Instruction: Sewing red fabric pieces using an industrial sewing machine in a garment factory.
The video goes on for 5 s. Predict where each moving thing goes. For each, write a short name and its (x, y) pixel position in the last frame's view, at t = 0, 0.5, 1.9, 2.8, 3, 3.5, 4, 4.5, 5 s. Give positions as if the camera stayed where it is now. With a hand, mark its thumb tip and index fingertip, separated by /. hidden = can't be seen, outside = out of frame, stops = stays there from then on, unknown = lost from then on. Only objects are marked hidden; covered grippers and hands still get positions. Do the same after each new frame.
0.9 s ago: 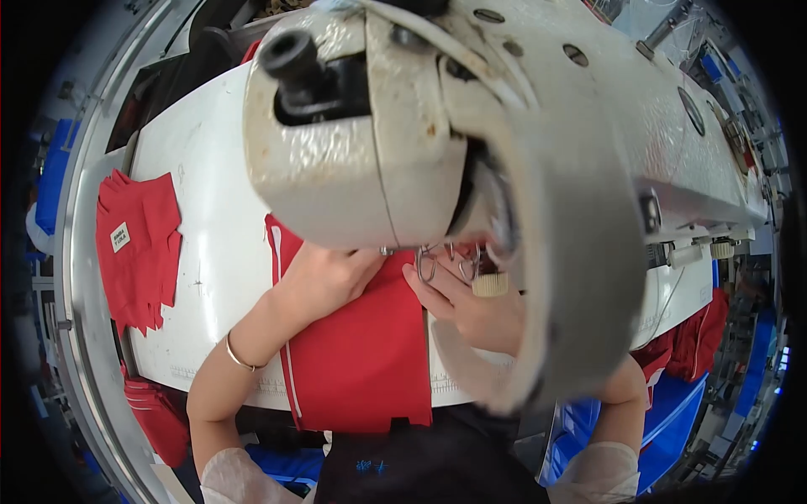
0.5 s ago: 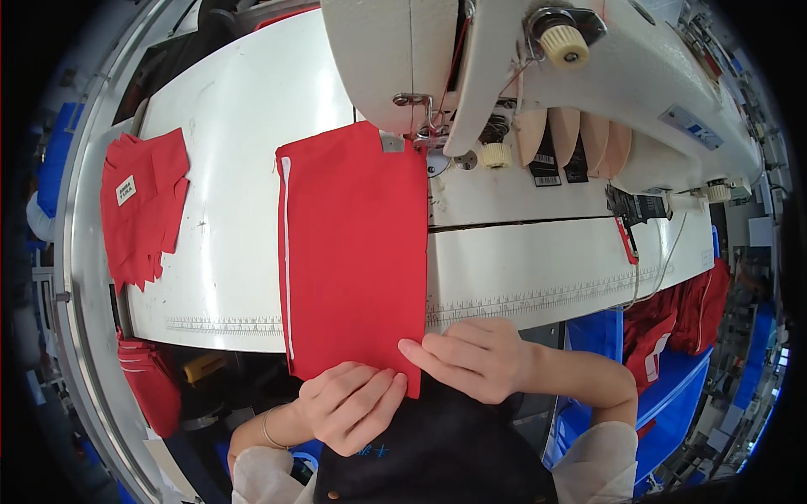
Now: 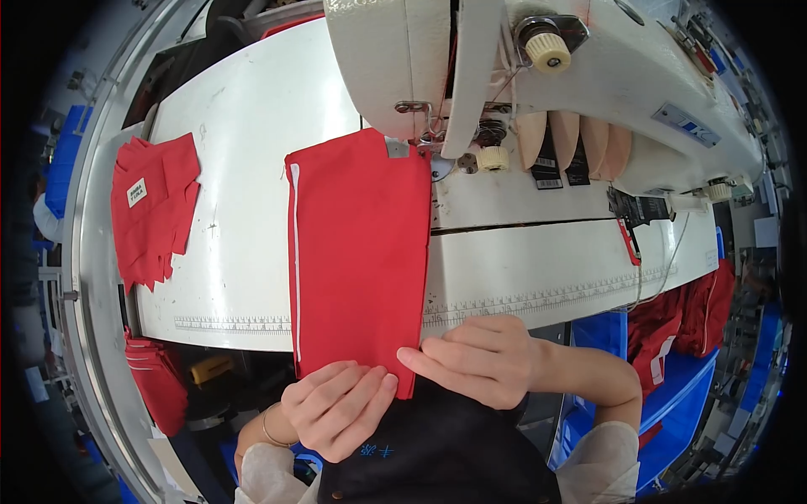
red fabric panel with white zipper: (359, 258) (362, 251) (317, 235) (293, 169) (303, 157) (311, 158) (299, 241) (315, 238) (315, 238)
left hand: (371, 395)/(386, 378) (387, 391)/(398, 381) (397, 266)/(414, 236) (372, 209)/(389, 188) (377, 205)/(398, 177) (329, 162)/(306, 141) (386, 216)/(379, 202) (404, 208)/(400, 195) (404, 206)/(401, 193)
right hand: (445, 367)/(411, 349) (451, 398)/(433, 380) (456, 261)/(444, 243) (474, 196)/(430, 199) (469, 230)/(448, 219) (430, 282)/(415, 249) (443, 301)/(408, 273) (453, 271)/(428, 241) (456, 245)/(431, 232)

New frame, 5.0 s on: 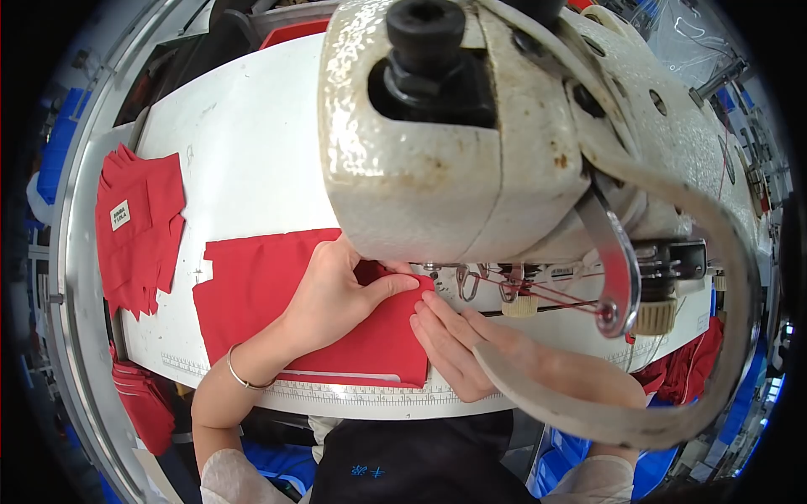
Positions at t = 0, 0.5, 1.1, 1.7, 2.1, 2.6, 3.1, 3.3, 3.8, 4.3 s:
red fabric panel with white zipper: (309, 310) (308, 300) (280, 283) (292, 266) (312, 262) (314, 272) (315, 277) (313, 280) (262, 286) (236, 255)
left hand: (406, 282)/(404, 265) (394, 295)/(405, 274) (394, 277)/(402, 263) (389, 278)/(396, 266) (401, 341)/(395, 327) (392, 343)/(398, 335) (389, 359)/(379, 363) (389, 373)/(378, 380) (388, 316)/(405, 296) (378, 293)/(391, 275)
right hand: (457, 326)/(432, 314) (450, 339)/(425, 311) (449, 309)/(424, 298) (453, 311)/(430, 297) (435, 325)/(419, 316) (444, 326)/(434, 317) (449, 327)/(434, 324) (454, 355)/(442, 344) (458, 346)/(448, 334) (432, 328)/(427, 314)

